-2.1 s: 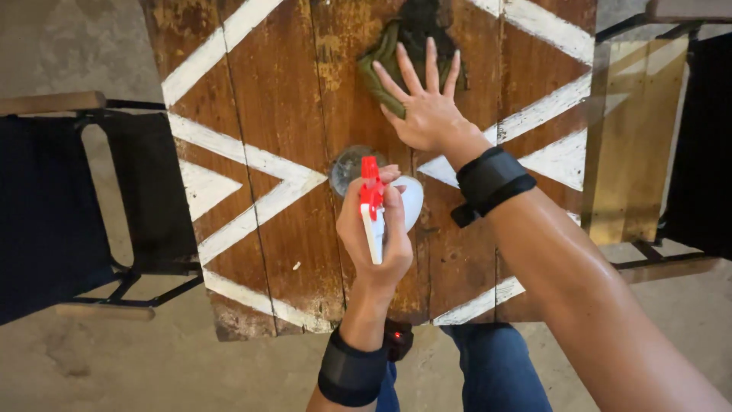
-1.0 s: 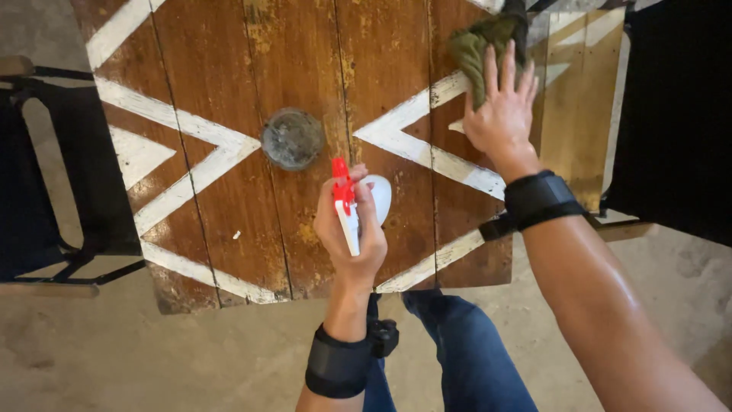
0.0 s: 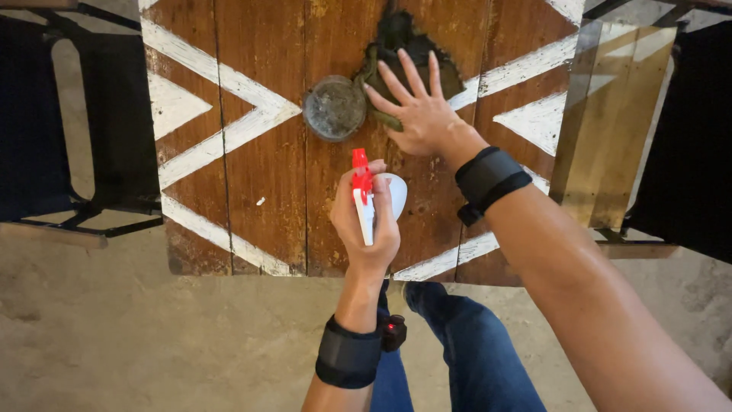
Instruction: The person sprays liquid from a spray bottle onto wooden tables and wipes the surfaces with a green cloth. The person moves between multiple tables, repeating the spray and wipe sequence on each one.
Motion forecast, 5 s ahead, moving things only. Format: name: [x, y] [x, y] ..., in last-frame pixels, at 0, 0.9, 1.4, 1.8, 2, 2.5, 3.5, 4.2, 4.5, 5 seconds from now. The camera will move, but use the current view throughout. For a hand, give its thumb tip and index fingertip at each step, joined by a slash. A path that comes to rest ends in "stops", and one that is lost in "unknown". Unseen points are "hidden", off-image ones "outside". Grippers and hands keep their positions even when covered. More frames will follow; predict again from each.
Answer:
white spray bottle with red nozzle: [372, 196] [386, 204] [338, 233] [320, 239] [325, 251] [367, 268] [331, 291] [364, 318] [397, 327] [394, 352]
green cloth: [409, 69] [541, 84] [459, 114] [408, 138] [400, 144] [485, 126] [402, 177] [399, 190] [484, 190] [525, 224]
left hand: [378, 177]/[375, 166] [394, 186]/[393, 175] [346, 215]/[346, 205] [328, 222]/[327, 208] [334, 235]/[334, 222] [376, 250]/[375, 239] [337, 276]/[339, 264] [372, 306]/[371, 294] [407, 316]/[404, 305] [402, 340]/[402, 327]
right hand: [387, 130]/[366, 86] [505, 118]/[534, 81] [417, 139]/[433, 93] [362, 163]/[380, 123] [360, 181]/[362, 144] [471, 151]/[485, 117] [364, 209]/[368, 173] [388, 221]/[391, 191] [465, 212]/[481, 180] [501, 242]/[525, 212]

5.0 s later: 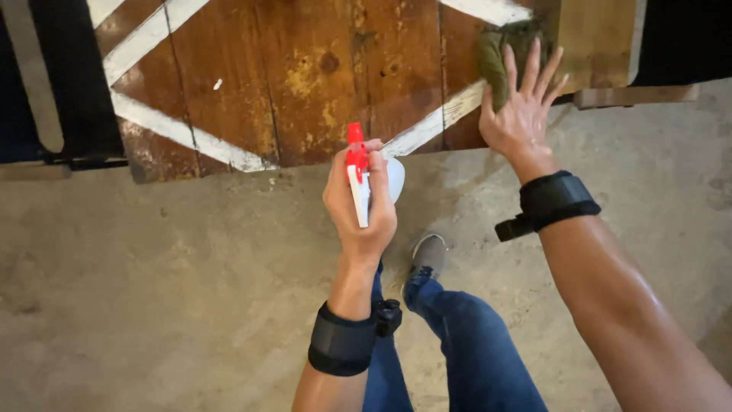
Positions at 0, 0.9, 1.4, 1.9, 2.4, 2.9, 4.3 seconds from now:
white spray bottle with red nozzle: [367, 176] [328, 199] [371, 203] [310, 228] [218, 306] outside hidden
green cloth: [512, 57] [367, 98] [505, 94] [412, 132] [311, 204] [427, 361] outside
left hand: [373, 155]/[373, 145] [332, 179]/[331, 167] [380, 184]/[380, 174] [317, 211]/[320, 200] [228, 292]/[227, 272] outside unknown
right hand: [488, 88]/[510, 44] [369, 136]/[361, 102] [487, 126]/[506, 86] [378, 172]/[387, 130] [316, 204]/[310, 182] [461, 399]/[460, 357] outside

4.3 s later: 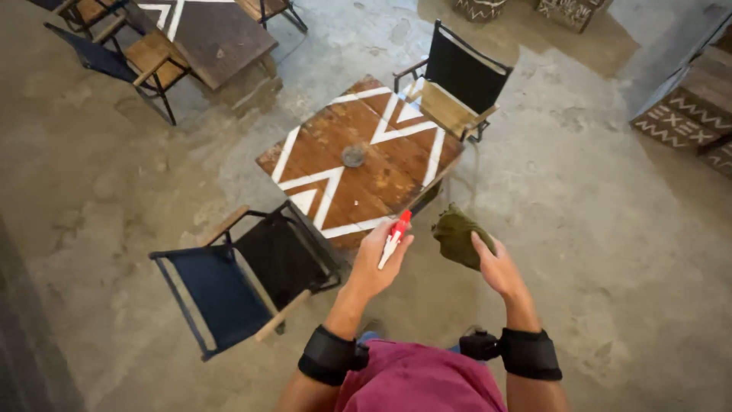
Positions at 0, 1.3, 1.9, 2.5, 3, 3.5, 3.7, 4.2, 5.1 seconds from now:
white spray bottle with red nozzle: [393, 240] [124, 349] outside outside outside outside outside outside outside
green cloth: [460, 238] [251, 334] [158, 319] [70, 233] outside outside outside outside outside
left hand: [408, 238]/[404, 225] [135, 349]/[142, 337] [5, 286]/[19, 274] outside outside outside outside outside outside
right hand: [475, 232]/[463, 227] [250, 339]/[266, 325] [153, 316]/[179, 310] [62, 229]/[89, 223] outside/[12, 165] outside outside [5, 10]/[25, 23] outside

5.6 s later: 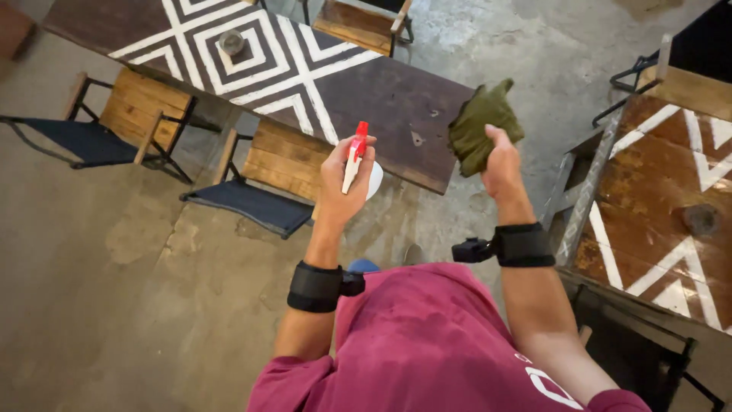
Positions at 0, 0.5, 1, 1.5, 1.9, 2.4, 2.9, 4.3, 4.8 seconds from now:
white spray bottle with red nozzle: [359, 164] [389, 83] [368, 62] [400, 107] [410, 112] [411, 107] [381, 65] [376, 65] [383, 65]
green cloth: [483, 126] [430, 120] [418, 120] [453, 144] [455, 141] [462, 121] [460, 94] [421, 71] [464, 86]
left hand: [370, 151]/[370, 140] [414, 88]/[405, 56] [379, 59]/[381, 52] [415, 99]/[409, 102] [423, 103]/[415, 110] [421, 102]/[412, 112] [392, 61]/[386, 64] [380, 64]/[381, 60] [387, 62]/[390, 58]
right hand: [493, 125]/[479, 119] [436, 113]/[422, 117] [422, 118]/[415, 120] [454, 144]/[453, 145] [458, 144]/[460, 140] [460, 123]/[465, 118] [446, 94]/[466, 90] [408, 80]/[413, 64] [449, 86]/[463, 75]

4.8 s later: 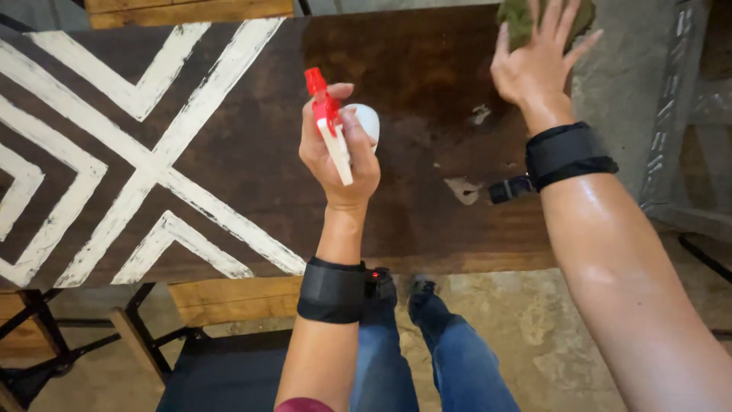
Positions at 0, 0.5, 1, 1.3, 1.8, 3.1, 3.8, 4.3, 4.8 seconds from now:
white spray bottle with red nozzle: [341, 126] [311, 163] [290, 197] [318, 222] [372, 221] [270, 295] [372, 310] [332, 318] [323, 331]
green cloth: [542, 18] [487, 47] [352, 114] [364, 127] [492, 107] [338, 186] [486, 175] [542, 186] [427, 207]
left hand: [346, 110]/[346, 92] [318, 149]/[313, 131] [296, 181]/[294, 166] [323, 206]/[322, 193] [379, 206]/[379, 192] [272, 279]/[274, 265] [379, 296]/[376, 285] [338, 305]/[339, 295] [328, 319]/[325, 309]
right hand: [500, 34]/outside [448, 66]/[475, 16] [338, 165]/[321, 119] [356, 167]/[342, 126] [470, 137]/[473, 95] [327, 224]/[308, 191] [464, 203]/[471, 168] [503, 198]/[532, 166] [397, 235]/[399, 199]

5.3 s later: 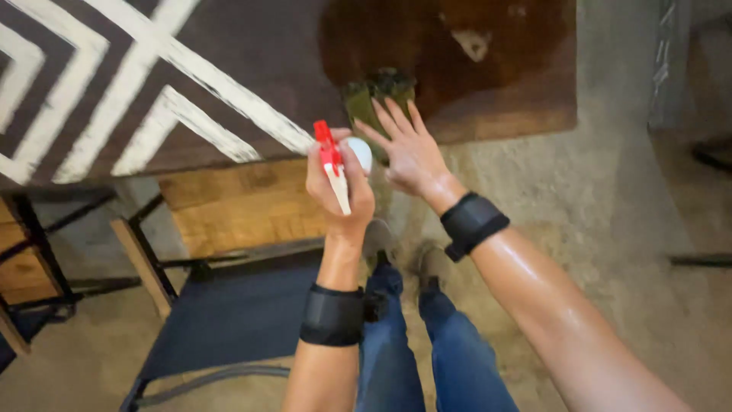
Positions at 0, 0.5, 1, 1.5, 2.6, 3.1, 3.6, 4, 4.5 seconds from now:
white spray bottle with red nozzle: [340, 164] [394, 183] [384, 188] [307, 206] [416, 213] outside outside outside hidden
green cloth: [377, 105] [511, 65] [535, 76] [386, 108] [574, 91] [567, 219] outside outside outside
left hand: [345, 148]/[345, 137] [401, 166]/[399, 156] [389, 173]/[387, 160] [310, 189]/[311, 175] [426, 196]/[426, 183] [536, 397]/[541, 358] unknown
right hand: [384, 167]/[358, 126] [498, 92]/[508, 59] [495, 101]/[522, 67] [358, 146]/[361, 105] [536, 125]/[569, 91] [603, 233]/[583, 210] outside outside unknown

